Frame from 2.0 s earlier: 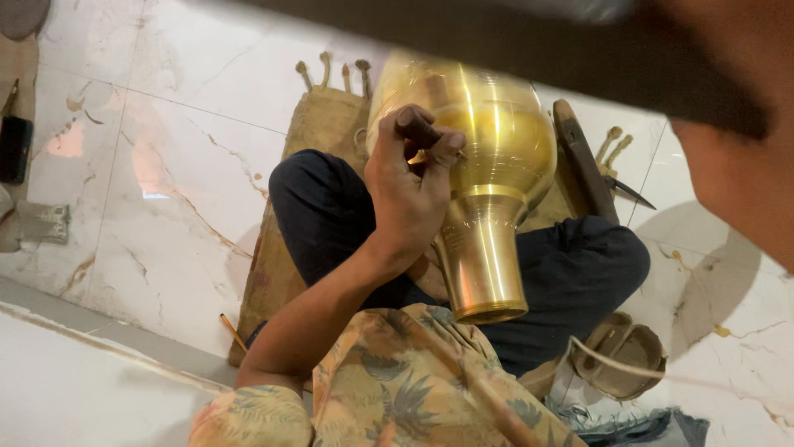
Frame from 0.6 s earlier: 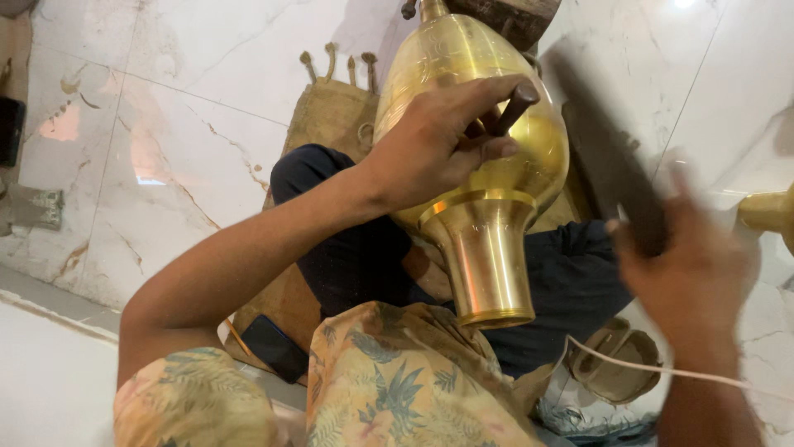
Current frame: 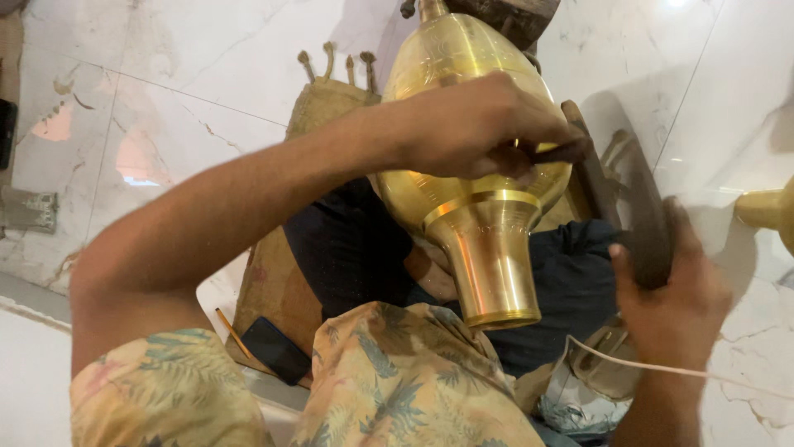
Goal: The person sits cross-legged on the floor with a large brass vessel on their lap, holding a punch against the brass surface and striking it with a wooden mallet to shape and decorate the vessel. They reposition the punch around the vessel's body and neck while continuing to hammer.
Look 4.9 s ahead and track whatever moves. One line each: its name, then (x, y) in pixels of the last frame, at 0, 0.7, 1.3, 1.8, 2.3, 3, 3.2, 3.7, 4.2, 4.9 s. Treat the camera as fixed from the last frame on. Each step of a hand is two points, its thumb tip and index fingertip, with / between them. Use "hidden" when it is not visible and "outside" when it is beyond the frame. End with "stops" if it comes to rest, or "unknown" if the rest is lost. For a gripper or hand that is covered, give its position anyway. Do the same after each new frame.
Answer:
small dark metal punch: (556, 154) (564, 175) (567, 144) (507, 115) (408, 111) (245, 189) (251, 192) (399, 93) (559, 118) (548, 133)
long dark wooden mallet stick: (641, 211) (698, 282) (725, 243) (676, 131) (626, 95) (606, 170) (594, 184) (712, 207) (633, 190) (716, 179)
large brass vessel: (476, 176) (482, 180) (486, 176) (490, 169) (491, 155) (489, 130) (489, 130) (497, 137) (499, 146) (492, 160)
left hand: (527, 173)/(580, 140) (531, 191)/(585, 170) (535, 167)/(587, 131) (511, 151)/(522, 97) (408, 111)/(407, 93) (253, 168)/(241, 165) (259, 172)/(248, 169) (440, 101)/(432, 75) (535, 146)/(593, 108) (529, 156)/(581, 121)
right hand: (617, 248)/(697, 225) (599, 270)/(710, 243) (630, 252)/(733, 220) (682, 163)/(699, 140) (715, 177)/(716, 103) (569, 211)/(621, 146) (564, 220)/(613, 154) (616, 254)/(740, 242) (603, 262)/(666, 200) (644, 229)/(699, 218)

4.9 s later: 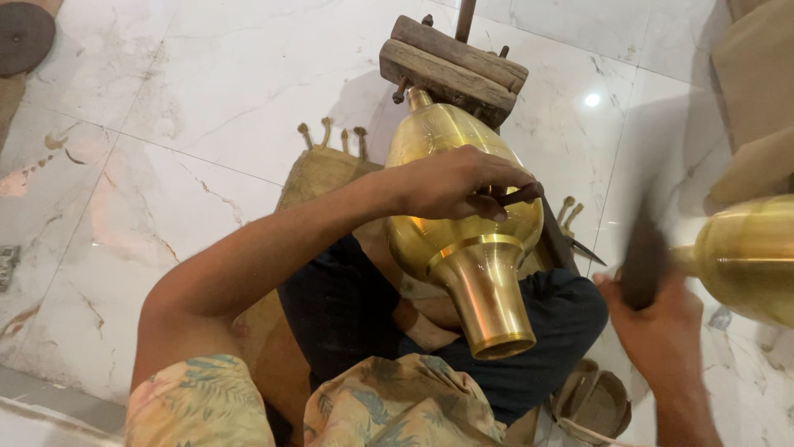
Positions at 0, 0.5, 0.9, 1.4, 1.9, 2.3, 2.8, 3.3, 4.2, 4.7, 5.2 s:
small dark metal punch: (517, 196) (509, 191) (437, 191) (424, 202) (465, 182) (525, 225) (466, 178) (505, 204) (514, 225) (521, 208) (473, 191)
long dark wooden mallet stick: (645, 236) (613, 211) (524, 131) (414, 123) (601, 130) (669, 306) (584, 207) (646, 227) (595, 269) (687, 308) (581, 183)
left hand: (504, 215)/(542, 188) (495, 209)/(529, 179) (463, 202)/(453, 174) (448, 200)/(428, 188) (476, 203)/(482, 171) (501, 233)/(534, 220) (476, 205)/(477, 158) (491, 222)/(522, 192) (500, 235)/(540, 212) (490, 218)/(541, 198) (478, 210)/(482, 178)
right hand: (598, 278)/(638, 268) (612, 272)/(655, 215) (611, 200)/(581, 117) (563, 182)/(497, 97) (634, 215)/(625, 137) (593, 312)/(643, 299) (639, 289)/(644, 233) (625, 284)/(674, 236) (600, 325)/(638, 282) (637, 301)/(708, 276) (664, 233)/(627, 176)

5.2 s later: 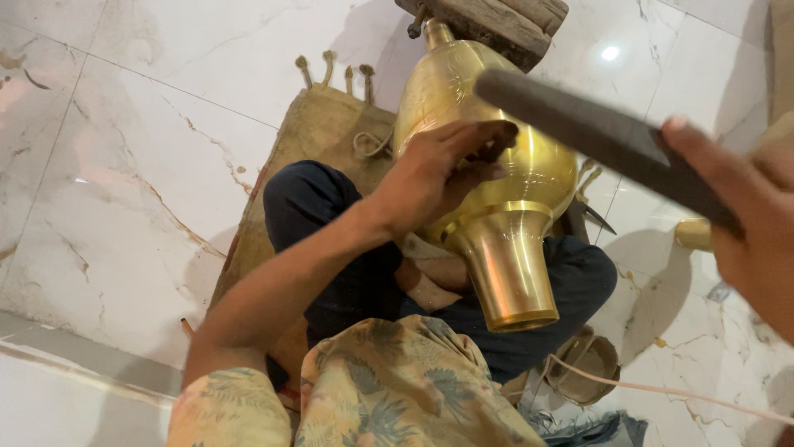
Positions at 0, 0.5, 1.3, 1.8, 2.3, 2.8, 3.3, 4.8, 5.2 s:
small dark metal punch: (495, 145) (438, 132) (536, 148) (526, 149) (443, 157) (430, 165) (505, 146) (307, 87) (318, 91)
long dark wooden mallet stick: (614, 143) (621, 120) (696, 220) (652, 171) (522, 126) (411, 120) (742, 134) hidden hidden
left hand: (499, 168)/(507, 131) (488, 148)/(477, 113) (518, 173)/(559, 138) (516, 172)/(547, 135) (472, 163)/(457, 141) (463, 163)/(443, 154) (502, 166)/(527, 126) (322, 55)/(307, 41) (333, 54)/(317, 44)
right hand: (697, 204)/(671, 138) (697, 203)/(714, 120) (664, 264)/(701, 236) (692, 250)/(711, 184) (689, 187)/(594, 115) (611, 157)/(503, 88) (722, 235)/(704, 151) (674, 288)/(743, 276) (700, 311)/(771, 295)

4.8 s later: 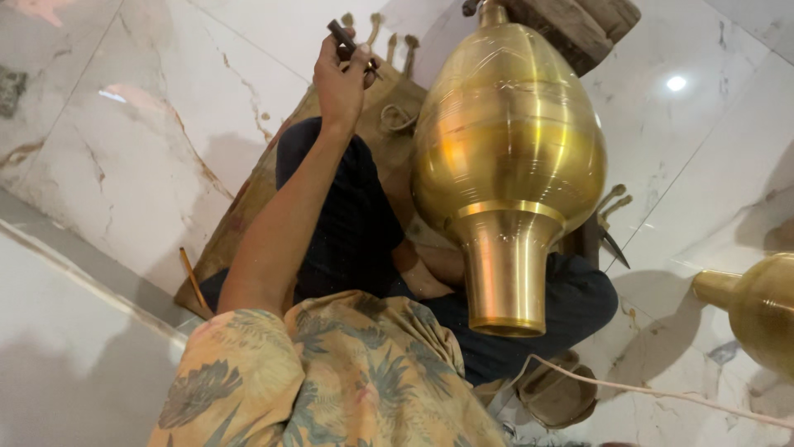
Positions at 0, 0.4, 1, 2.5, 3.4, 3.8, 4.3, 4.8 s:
small dark metal punch: (350, 45) (359, 51) (353, 51) (584, 210) (592, 180) (595, 183) (561, 122) (589, 149)
long dark wooden mallet stick: hidden hidden hidden (638, 282) (567, 249) (646, 255) (676, 175) (642, 218)
large brass vessel: (509, 168) (509, 168) (509, 168) (483, 174) (482, 174) (485, 176) (496, 171) (491, 182)
left hand: (371, 14)/outside (382, 15)/(369, 1) (377, 23)/(365, 6) (546, 206)/(595, 210) (552, 191)/(605, 179) (558, 195)/(605, 184) (554, 152)/(577, 112) (562, 171)/(614, 137)
right hand: (678, 336)/(756, 341) (700, 365)/(781, 368) (704, 384)/(780, 386) (552, 288)/(599, 288) (528, 295)/(595, 262) (579, 280)/(661, 263) (688, 239)/(709, 169) (600, 282)/(679, 231)

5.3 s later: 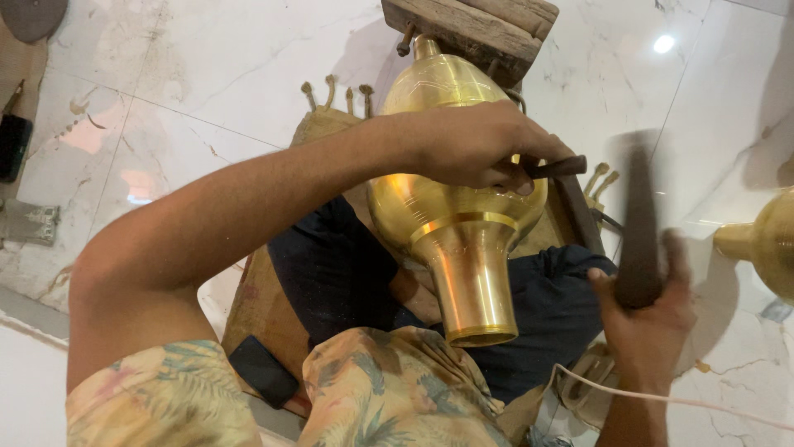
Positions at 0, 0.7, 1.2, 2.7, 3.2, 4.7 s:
small dark metal punch: (555, 168) (527, 155) (431, 161) (496, 114) (492, 140) (541, 163)
long dark wooden mallet stick: (639, 230) (735, 177) (513, 120) (574, 235) (726, 145) (692, 277)
left hand: (523, 190)/(575, 158) (511, 178)/(544, 141) (460, 165)/(443, 155) (502, 155)/(518, 99) (499, 172)/(512, 120) (518, 184)/(568, 152)
right hand: (601, 272)/(655, 259) (635, 252)/(702, 200) (660, 168)/(589, 111) (562, 293)/(619, 246) (641, 218)/(674, 209) (610, 270)/(730, 249)

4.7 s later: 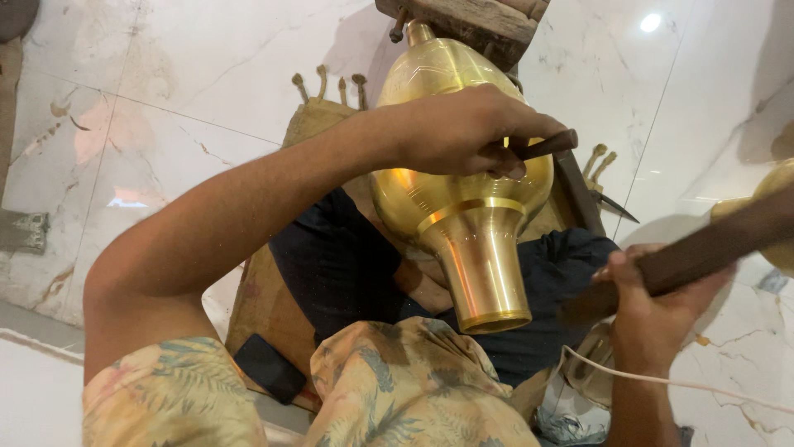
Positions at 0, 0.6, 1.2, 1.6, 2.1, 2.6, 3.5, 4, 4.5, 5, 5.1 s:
small dark metal punch: (543, 147) (501, 120) (480, 97) (544, 139) (540, 137) (535, 139) (421, 152) (456, 130) (544, 192) (466, 129) (467, 126)
long dark wooden mallet stick: (695, 255) (740, 107) (685, 123) (729, 246) (731, 219) (631, 177) (438, 83) (585, 90) (691, 270) (579, 172) (573, 157)
left hand: (521, 169)/(571, 134) (501, 150)/(516, 97) (491, 131)/(499, 74) (524, 164)/(575, 128) (521, 161)/(567, 124) (509, 156)/(559, 131) (456, 152)/(431, 142) (466, 153)/(463, 112) (513, 201)/(557, 190) (482, 159)/(475, 108) (480, 156)/(477, 102)
right hand: (613, 251)/(731, 225) (668, 193)/(707, 112) (657, 213)/(726, 124) (645, 257)/(729, 228) (645, 256)/(694, 243) (632, 241)/(699, 182) (592, 137)/(528, 80) (669, 138)/(662, 65) (597, 268)/(676, 248) (603, 246)/(640, 172) (649, 229)/(654, 154)

